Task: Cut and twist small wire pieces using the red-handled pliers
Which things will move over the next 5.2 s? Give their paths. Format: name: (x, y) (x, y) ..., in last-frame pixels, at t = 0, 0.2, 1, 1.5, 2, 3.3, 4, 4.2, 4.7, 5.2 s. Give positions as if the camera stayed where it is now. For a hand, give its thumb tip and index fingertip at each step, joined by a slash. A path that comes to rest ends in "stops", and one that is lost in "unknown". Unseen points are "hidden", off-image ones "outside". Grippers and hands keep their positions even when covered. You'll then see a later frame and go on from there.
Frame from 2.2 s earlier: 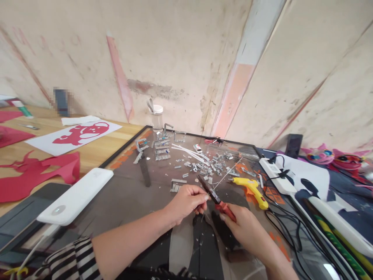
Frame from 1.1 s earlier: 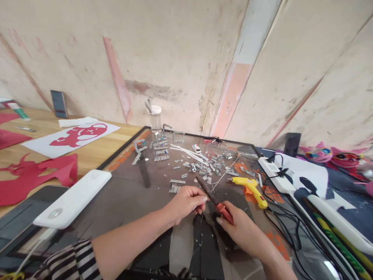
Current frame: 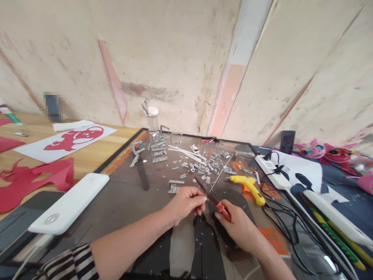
red-handled cutting pliers: (215, 202) (214, 202) (214, 202) (214, 202) (214, 200) (215, 207) stops
bunch of thin silver-white wires: (208, 194) (208, 194) (210, 193) (210, 194) (210, 194) (209, 199) stops
left hand: (209, 198)/(205, 204) (208, 198)/(205, 204) (210, 199)/(208, 207) (208, 202)/(206, 210) (208, 200)/(205, 210) (210, 209)/(211, 215) (211, 212)/(211, 221) (212, 212)/(211, 222) stops
right hand: (219, 213)/(220, 216) (219, 212)/(220, 217) (219, 210)/(220, 214) (215, 212)/(218, 217) (216, 211)/(218, 216) (222, 214)/(222, 218) (223, 216)/(224, 222) stops

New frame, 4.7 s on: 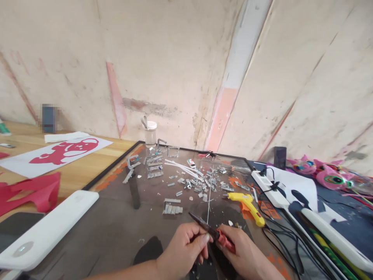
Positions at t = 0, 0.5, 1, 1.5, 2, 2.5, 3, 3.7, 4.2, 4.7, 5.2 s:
red-handled cutting pliers: (214, 233) (214, 231) (214, 229) (214, 230) (214, 230) (215, 229) (214, 224) (215, 227) (214, 225) stops
left hand: (211, 235)/(208, 247) (210, 236)/(208, 249) (208, 236)/(208, 245) (207, 237)/(207, 246) (206, 237)/(206, 246) (205, 237)/(207, 245) (207, 230)/(209, 237) (206, 234)/(205, 245) (205, 232)/(206, 240) (206, 230)/(205, 242) (208, 232)/(208, 240)
right hand: (219, 238)/(225, 249) (219, 240)/(224, 248) (220, 241)/(223, 247) (216, 240)/(219, 248) (216, 238)/(222, 247) (215, 242)/(220, 248) (220, 235)/(218, 234) (217, 239)/(220, 245) (215, 238)/(217, 243) stops

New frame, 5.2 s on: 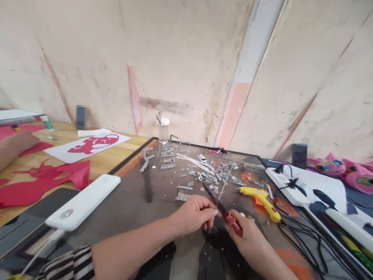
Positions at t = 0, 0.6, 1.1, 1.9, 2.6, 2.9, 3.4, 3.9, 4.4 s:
red-handled cutting pliers: (224, 212) (225, 212) (224, 214) (226, 211) (239, 201) (233, 219) (221, 236) (223, 243) (241, 212)
bunch of thin silver-white wires: (218, 204) (219, 204) (219, 205) (220, 206) (220, 224) (211, 214) (216, 205) (215, 202) (211, 198)
left hand: (220, 214)/(220, 222) (220, 213)/(223, 221) (218, 213)/(218, 221) (222, 211)/(222, 220) (221, 221)/(220, 229) (219, 208)/(219, 212) (218, 202)/(220, 206) (217, 201)/(217, 205) (214, 198)/(215, 204)
right hand: (227, 224)/(228, 230) (231, 231)/(231, 233) (229, 225)/(231, 231) (234, 223)/(235, 228) (237, 214)/(241, 221) (237, 231)/(241, 237) (234, 244)/(241, 252) (239, 253)/(234, 254) (249, 226)/(245, 225)

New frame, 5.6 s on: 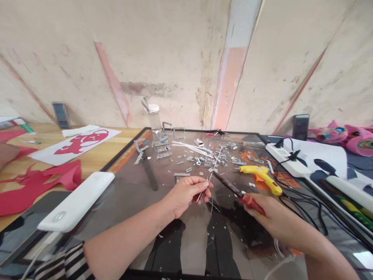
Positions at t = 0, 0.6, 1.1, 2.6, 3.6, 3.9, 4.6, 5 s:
red-handled cutting pliers: (239, 194) (238, 194) (238, 194) (229, 196) (226, 195) (226, 194) (223, 192) (225, 190)
bunch of thin silver-white wires: (209, 182) (209, 186) (209, 187) (218, 195) (216, 194) (216, 192) (214, 191) (217, 190)
left hand: (211, 182)/(212, 187) (212, 186)/(214, 191) (212, 186)/(215, 190) (218, 199)/(220, 207) (217, 196)/(217, 205) (217, 195)/(217, 203) (215, 191)/(217, 198) (219, 190)/(219, 196)
right hand: (247, 206)/(251, 214) (247, 208)/(252, 213) (247, 206)/(249, 210) (237, 211)/(241, 218) (235, 212)/(236, 215) (234, 214)/(234, 213) (227, 205)/(229, 208) (233, 201)/(232, 203)

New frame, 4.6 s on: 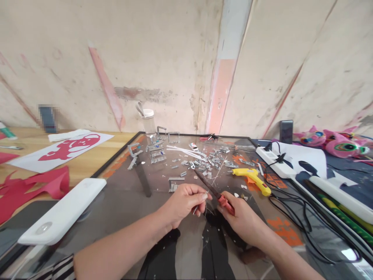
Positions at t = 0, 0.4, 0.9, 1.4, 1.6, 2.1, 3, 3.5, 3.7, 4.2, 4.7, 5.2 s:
red-handled cutting pliers: (217, 194) (218, 193) (219, 196) (219, 194) (218, 195) (234, 194) (216, 222) (235, 199) (238, 188) (220, 193) (218, 193) (226, 185)
bunch of thin silver-white wires: (207, 194) (210, 193) (211, 195) (209, 193) (211, 197) (204, 198) (207, 195) (202, 189) (201, 190) (206, 197) (207, 199) (206, 196)
left hand: (209, 194)/(211, 200) (212, 193)/(213, 199) (213, 198)/(214, 206) (210, 195)/(207, 206) (212, 196)/(215, 204) (210, 191)/(211, 194) (209, 191)/(212, 194) (204, 185)/(206, 186) (205, 185)/(206, 187) (209, 189)/(211, 190) stops
right hand: (221, 207)/(222, 210) (226, 204)/(225, 205) (221, 211)/(222, 213) (220, 210)/(218, 211) (222, 204)/(222, 206) (231, 210)/(234, 212) (230, 235)/(232, 235) (239, 217)/(230, 209) (236, 206)/(230, 198) (212, 214)/(214, 196) (212, 212)/(213, 196) (221, 199)/(220, 192)

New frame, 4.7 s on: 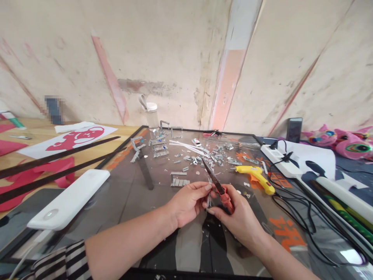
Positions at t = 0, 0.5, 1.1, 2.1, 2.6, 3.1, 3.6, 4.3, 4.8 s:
red-handled cutting pliers: (220, 189) (229, 181) (239, 190) (229, 196) stops
bunch of thin silver-white wires: (209, 194) (207, 191) (204, 187) (209, 189) (211, 192) (212, 193) (213, 196) stops
left hand: (214, 187)/(216, 189) (212, 187)/(214, 188) (207, 182)/(209, 186) (214, 186)/(213, 192) (216, 190)/(216, 195) (217, 194)/(218, 198) (218, 196)/(217, 201) (218, 198)/(219, 202) (218, 198)/(220, 202)
right hand: (213, 207)/(215, 192) (224, 195)/(222, 188) (245, 201)/(241, 202) (241, 205)/(231, 191) (237, 209)/(231, 209) (236, 208)/(234, 211) (235, 209)/(234, 213) stops

